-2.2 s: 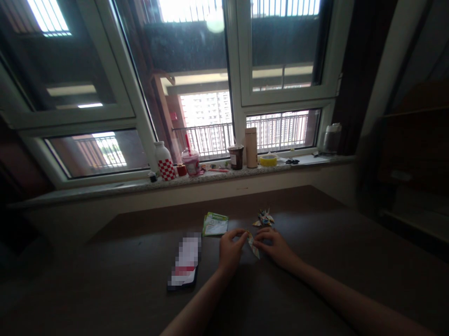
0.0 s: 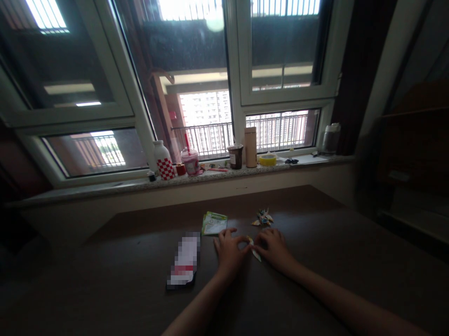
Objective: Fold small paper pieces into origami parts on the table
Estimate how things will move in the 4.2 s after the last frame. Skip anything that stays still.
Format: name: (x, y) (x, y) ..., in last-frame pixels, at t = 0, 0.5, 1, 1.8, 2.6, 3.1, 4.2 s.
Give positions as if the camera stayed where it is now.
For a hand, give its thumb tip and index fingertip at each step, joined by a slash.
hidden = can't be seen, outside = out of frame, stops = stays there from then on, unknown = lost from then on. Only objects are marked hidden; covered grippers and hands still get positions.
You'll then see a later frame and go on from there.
left hand: (250, 246)/(250, 242) (252, 249)/(253, 244) (251, 249)/(250, 241) (253, 248)/(248, 235) (252, 247)/(247, 235) (251, 247)/(245, 233) (249, 251)/(251, 248)
right hand: (252, 246)/(255, 246) (256, 248)/(256, 249) (256, 249)/(256, 249) (256, 248)/(255, 247) (257, 257)/(252, 245) (258, 251)/(252, 246) (258, 246)/(255, 247)

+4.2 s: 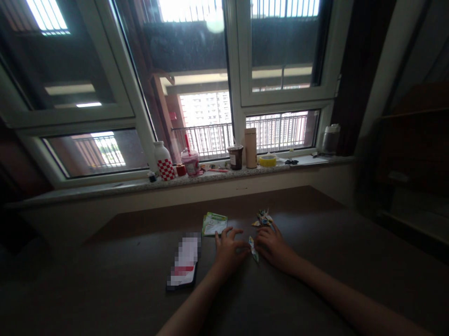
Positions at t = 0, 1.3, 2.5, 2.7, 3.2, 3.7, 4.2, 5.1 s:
left hand: (249, 252)/(251, 248) (248, 244)/(250, 246) (248, 246)/(249, 249) (249, 246)/(249, 251) (248, 243)/(246, 246) (248, 244)/(248, 237) (249, 245)/(249, 244) (249, 245)/(249, 243)

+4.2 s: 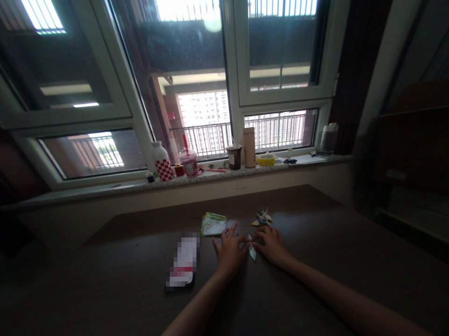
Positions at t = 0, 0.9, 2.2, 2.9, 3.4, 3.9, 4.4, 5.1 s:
left hand: (248, 245)/(249, 244) (248, 245)/(248, 243) (247, 247)/(247, 242) (244, 242)/(242, 232) (244, 243)/(246, 242) stops

